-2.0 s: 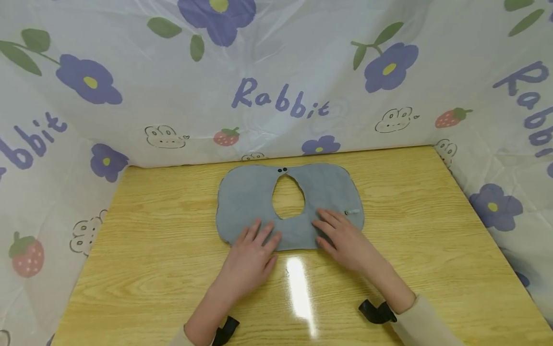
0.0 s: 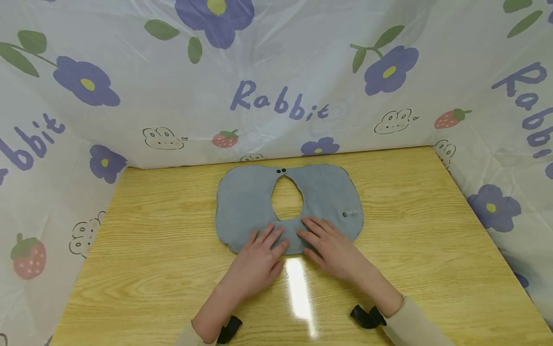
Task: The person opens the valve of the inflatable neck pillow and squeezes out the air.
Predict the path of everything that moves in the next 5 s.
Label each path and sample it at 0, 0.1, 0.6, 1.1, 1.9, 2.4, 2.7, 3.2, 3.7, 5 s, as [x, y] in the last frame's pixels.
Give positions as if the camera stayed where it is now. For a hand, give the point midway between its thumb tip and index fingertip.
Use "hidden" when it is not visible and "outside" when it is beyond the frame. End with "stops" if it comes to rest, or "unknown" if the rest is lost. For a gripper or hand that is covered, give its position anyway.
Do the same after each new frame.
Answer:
left hand: [280, 248] [278, 239] [261, 182] [260, 180] [258, 181] [252, 185] [252, 189] [252, 190] [251, 194] [252, 202]
right hand: [293, 239] [293, 233] [299, 181] [290, 180] [293, 179] [304, 180] [305, 182] [306, 182] [310, 186] [312, 191]

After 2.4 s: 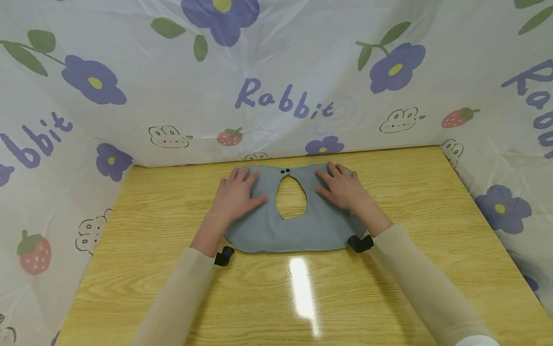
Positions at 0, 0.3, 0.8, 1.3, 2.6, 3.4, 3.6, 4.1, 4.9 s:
left hand: [256, 184] [256, 188] [256, 189] [255, 193] [256, 201] [256, 213] [256, 214] [253, 215] [249, 225]
right hand: [308, 179] [309, 181] [311, 181] [314, 185] [317, 191] [318, 200] [318, 200] [319, 200] [325, 209]

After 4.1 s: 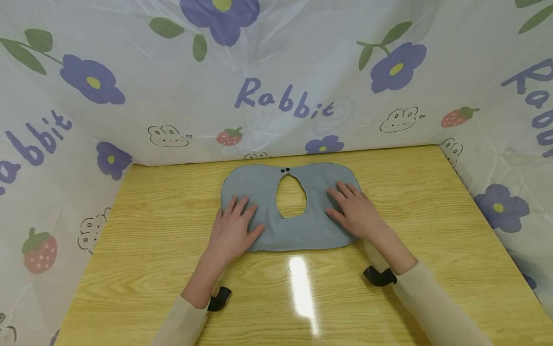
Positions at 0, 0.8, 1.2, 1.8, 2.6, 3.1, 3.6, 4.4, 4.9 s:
left hand: [253, 215] [249, 225] stops
right hand: [319, 200] [325, 208] [326, 210] [326, 210] [326, 216] [326, 216] [315, 222] [298, 242] [296, 230]

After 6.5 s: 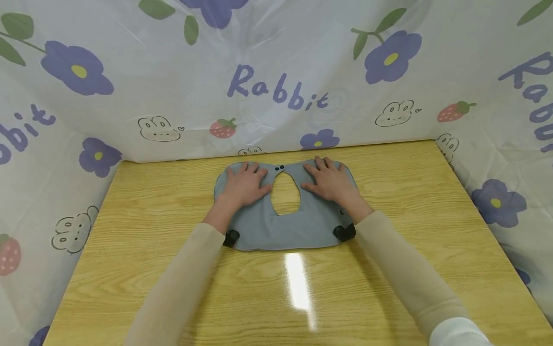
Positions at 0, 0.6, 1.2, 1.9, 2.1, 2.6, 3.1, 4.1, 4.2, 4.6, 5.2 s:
right hand: [295, 174] [297, 172] [304, 178] [305, 178] [308, 179] [310, 188] [310, 190] [316, 202] stops

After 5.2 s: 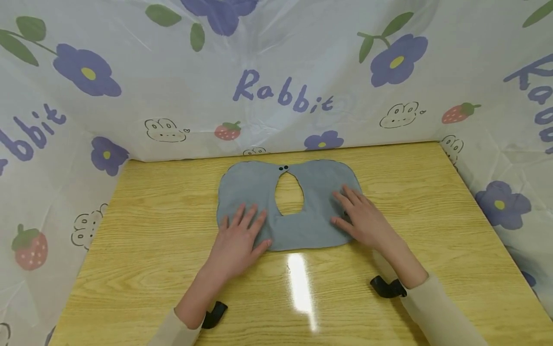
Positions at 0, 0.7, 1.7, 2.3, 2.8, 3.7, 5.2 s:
left hand: [261, 226] [263, 230] [275, 239] [277, 245] [275, 247] [267, 195] [266, 180]
right hand: [323, 206] [321, 215] [307, 226] [296, 242] [296, 245] [299, 199] [297, 178]

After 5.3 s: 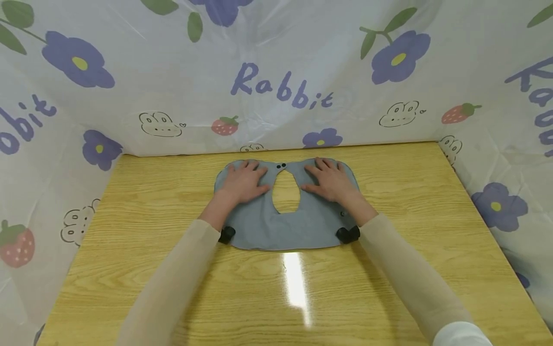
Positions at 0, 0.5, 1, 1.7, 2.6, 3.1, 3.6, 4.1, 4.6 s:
left hand: [261, 177] [255, 180] [255, 185] [248, 189] [250, 207] [248, 216] [252, 223] [253, 227] [255, 230]

